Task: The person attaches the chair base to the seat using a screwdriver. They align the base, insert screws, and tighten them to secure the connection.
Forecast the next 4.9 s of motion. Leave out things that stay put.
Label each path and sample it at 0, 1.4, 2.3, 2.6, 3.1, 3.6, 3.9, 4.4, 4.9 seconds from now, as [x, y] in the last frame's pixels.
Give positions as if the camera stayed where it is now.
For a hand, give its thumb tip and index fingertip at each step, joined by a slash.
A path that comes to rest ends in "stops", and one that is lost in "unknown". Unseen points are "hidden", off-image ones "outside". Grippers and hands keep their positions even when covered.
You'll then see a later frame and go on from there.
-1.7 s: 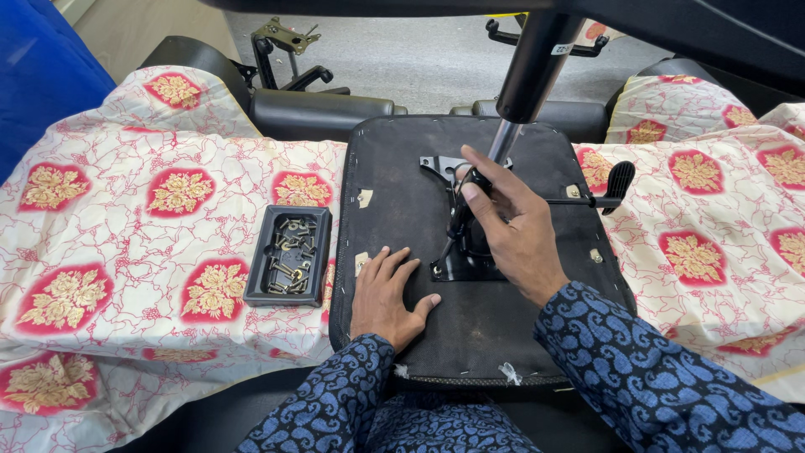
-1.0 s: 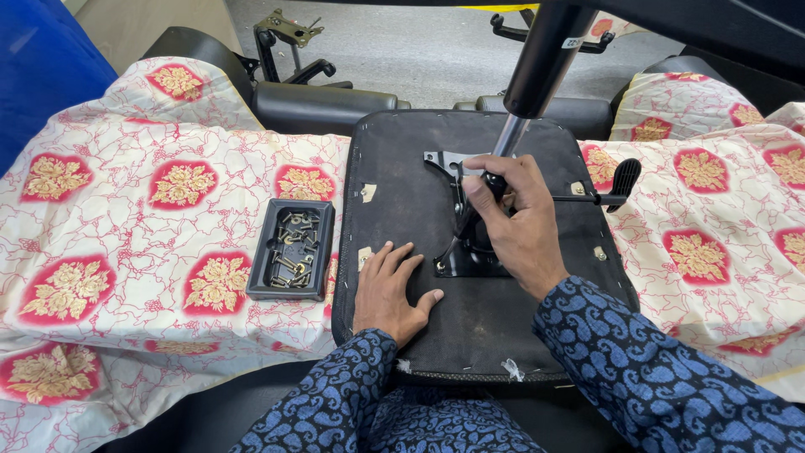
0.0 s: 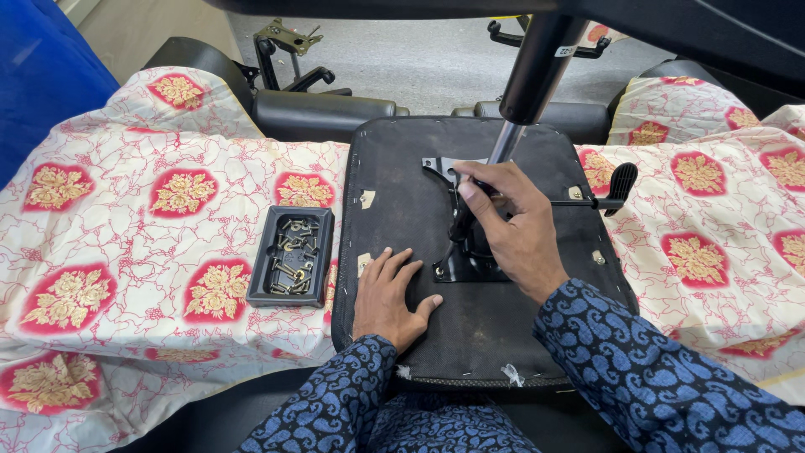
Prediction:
right hand: [463, 191]/[459, 169] [484, 190]/[478, 155] [477, 188]/[472, 176] [484, 186]/[480, 150] [492, 179]/[482, 142] [489, 180]/[476, 152] [469, 192]/[469, 172] [475, 190]/[473, 160] [484, 180]/[481, 142]

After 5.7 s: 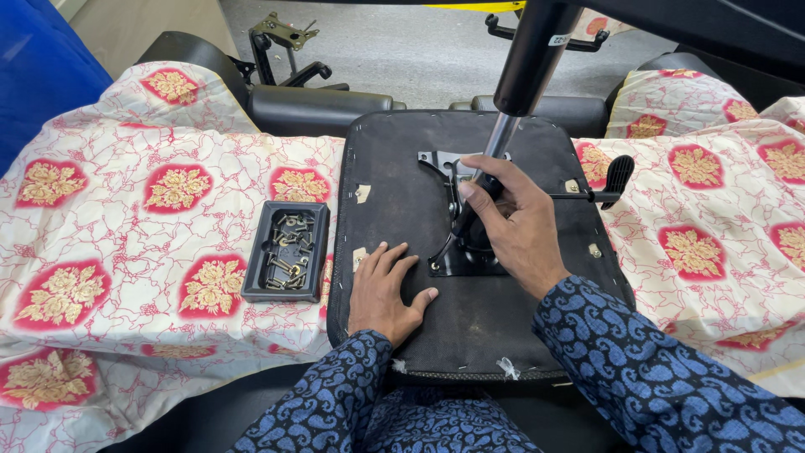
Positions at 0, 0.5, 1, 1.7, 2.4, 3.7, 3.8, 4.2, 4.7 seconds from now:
right hand: [465, 190]/[466, 163] [466, 185]/[465, 152] [471, 177]/[464, 145] [458, 186]/[458, 160] [474, 183]/[467, 159] [483, 176]/[473, 143] [472, 181]/[466, 147] [479, 173]/[464, 151] [469, 172]/[458, 158]

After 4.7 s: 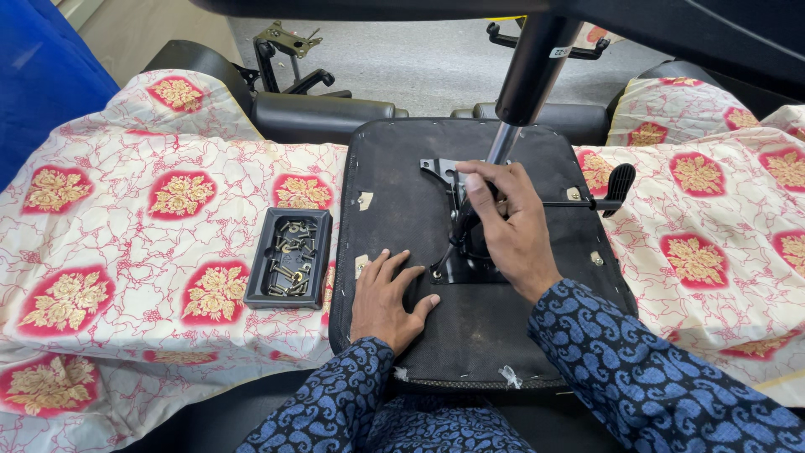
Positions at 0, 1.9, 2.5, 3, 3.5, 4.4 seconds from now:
black-handled screwdriver: [462, 223] [462, 223] [463, 224] [466, 220] [416, 213] [396, 216]
left hand: [437, 301]/[420, 269] [436, 301]/[420, 271] [436, 303]/[420, 272] [435, 301]/[419, 270] [403, 286]/[393, 252] [283, 279]/[271, 265]
right hand: [472, 182]/[461, 168] [477, 193]/[479, 152] [476, 197]/[473, 160] [469, 196]/[480, 176] [412, 246]/[409, 224] [311, 260]/[305, 249]

